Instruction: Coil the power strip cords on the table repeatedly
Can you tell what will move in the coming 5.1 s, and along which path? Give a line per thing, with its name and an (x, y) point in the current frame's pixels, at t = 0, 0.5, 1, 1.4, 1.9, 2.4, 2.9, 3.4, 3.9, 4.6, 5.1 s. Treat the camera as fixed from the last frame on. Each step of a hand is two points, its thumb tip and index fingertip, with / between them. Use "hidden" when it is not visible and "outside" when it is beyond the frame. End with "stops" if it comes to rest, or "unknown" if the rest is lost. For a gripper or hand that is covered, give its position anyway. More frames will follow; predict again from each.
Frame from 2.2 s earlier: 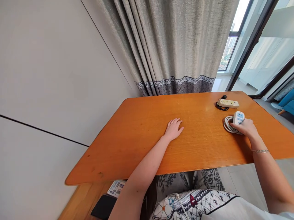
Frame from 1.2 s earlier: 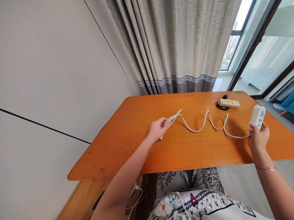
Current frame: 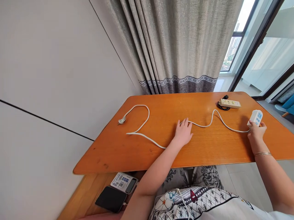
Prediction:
white power strip with blue sockets and white cord: (255, 119) (263, 114) (256, 115) (253, 115) (253, 115) (253, 115) (253, 115) (253, 115) (253, 115) (253, 115) (252, 118)
cream power strip with black cord: (230, 103) (230, 103) (230, 103) (231, 103) (211, 101) (227, 93) (249, 105) (251, 106) (245, 107) (245, 110) (244, 110)
left hand: (192, 134)/(191, 123) (157, 131)/(163, 128) (166, 133)/(168, 131) (173, 134)/(175, 131) (190, 142)/(194, 135) (172, 116)/(159, 105) (144, 106)/(138, 98) (147, 112)/(148, 111) (160, 117)/(157, 114) (179, 126)/(180, 125) (175, 107)/(174, 107)
right hand: (248, 119)/(260, 122) (249, 116)/(262, 115) unknown

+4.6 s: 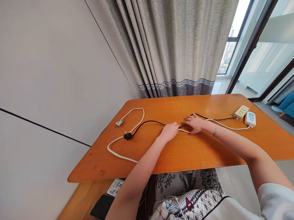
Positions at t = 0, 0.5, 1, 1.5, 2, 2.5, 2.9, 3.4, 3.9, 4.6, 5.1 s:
white power strip with blue sockets and white cord: (250, 119) (248, 119) (221, 139) (220, 136) (221, 137) (214, 139) (179, 138) (179, 126) (176, 121) (185, 124) (184, 126)
cream power strip with black cord: (242, 112) (240, 111) (207, 122) (204, 122) (204, 121) (203, 125) (181, 125) (168, 117) (167, 115) hidden hidden
left hand: (178, 129)/(179, 128) (173, 110)/(172, 110) (190, 116)/(194, 104) (198, 128)/(198, 129) (200, 127)/(200, 119) (197, 134)/(197, 133) (168, 117)/(169, 120) (158, 97)/(161, 107) (160, 95)/(164, 103) (169, 104)/(183, 112) (188, 117)/(187, 115)
right hand: (189, 134)/(182, 122) (187, 90)/(190, 92) (187, 38)/(180, 50) (201, 15)/(205, 27) (197, 21)/(207, 30) (212, 24)/(218, 14) (222, 77)/(229, 74) (213, 110)/(211, 110) (214, 118)/(213, 116) (191, 106)/(196, 120) (187, 87)/(186, 102)

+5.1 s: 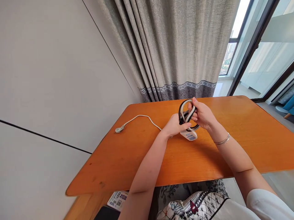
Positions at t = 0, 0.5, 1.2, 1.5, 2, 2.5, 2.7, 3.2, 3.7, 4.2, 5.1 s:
white power strip with blue sockets and white cord: (189, 134) (188, 135) (188, 136) (189, 137) (192, 136) (198, 139) (196, 142) (193, 134) (191, 139) (195, 143) (203, 126)
cream power strip with black cord: hidden hidden hidden hidden hidden hidden hidden (190, 122) (191, 127) (192, 132) (195, 127)
left hand: (193, 124)/(191, 122) (190, 124)/(183, 125) (181, 111)/(181, 122) (185, 120)/(185, 116) (191, 123)/(191, 119) (198, 127)/(186, 126) (196, 124)/(188, 125) (198, 138)/(194, 108) (194, 135)/(194, 111) (189, 141)/(195, 116) (188, 130)/(189, 124)
right hand: (192, 94)/(190, 109) (191, 112)/(186, 110) (188, 114)/(189, 105) (188, 116)/(189, 106) (188, 116)/(188, 106) (191, 108)/(190, 108) (193, 113)/(187, 111) (197, 105)/(195, 105) (194, 107)/(198, 114) (203, 125)/(205, 121) (243, 90)/(236, 93)

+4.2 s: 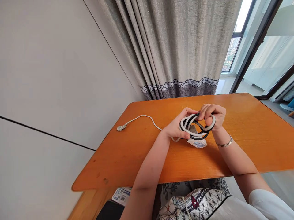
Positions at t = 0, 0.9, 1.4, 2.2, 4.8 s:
white power strip with blue sockets and white cord: (197, 141) (204, 124) (213, 124) (198, 163) (179, 134)
cream power strip with black cord: (194, 131) (195, 124) (217, 120) (185, 145) (173, 146)
left hand: (190, 140)/(197, 114) (189, 128)/(191, 122) (166, 117)/(161, 123) (175, 114)/(176, 108) (182, 131)/(182, 127)
right hand: (205, 123)/(207, 119) (248, 87)/(240, 90) (256, 82)/(246, 92) (180, 119)/(175, 115) (192, 112)/(193, 112)

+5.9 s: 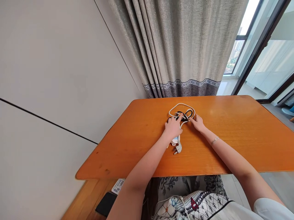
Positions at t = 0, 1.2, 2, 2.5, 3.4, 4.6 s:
white power strip with blue sockets and white cord: (175, 139) (135, 128) stops
left hand: (181, 129)/(181, 114) (187, 126)/(181, 117) (190, 129)/(187, 121) (189, 129)/(187, 122) (189, 128)/(187, 122) (145, 111)/(143, 111)
right hand: (189, 118)/(191, 115) (190, 131)/(189, 126) stops

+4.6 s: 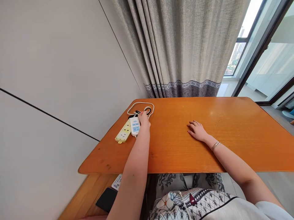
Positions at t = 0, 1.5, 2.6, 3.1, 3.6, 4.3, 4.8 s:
white power strip with blue sockets and white cord: (135, 126) (168, 129) (167, 128) (163, 132) (154, 132) (150, 128) (150, 128)
cream power strip with black cord: (124, 131) (163, 126) (164, 124) (165, 124) (173, 123) (173, 124) (176, 124)
left hand: (146, 110)/(144, 110) (191, 125)/(190, 121) (188, 127)/(189, 128) (182, 124)/(181, 119) (168, 117)/(170, 116) (169, 120)/(169, 118) (177, 129)/(175, 123)

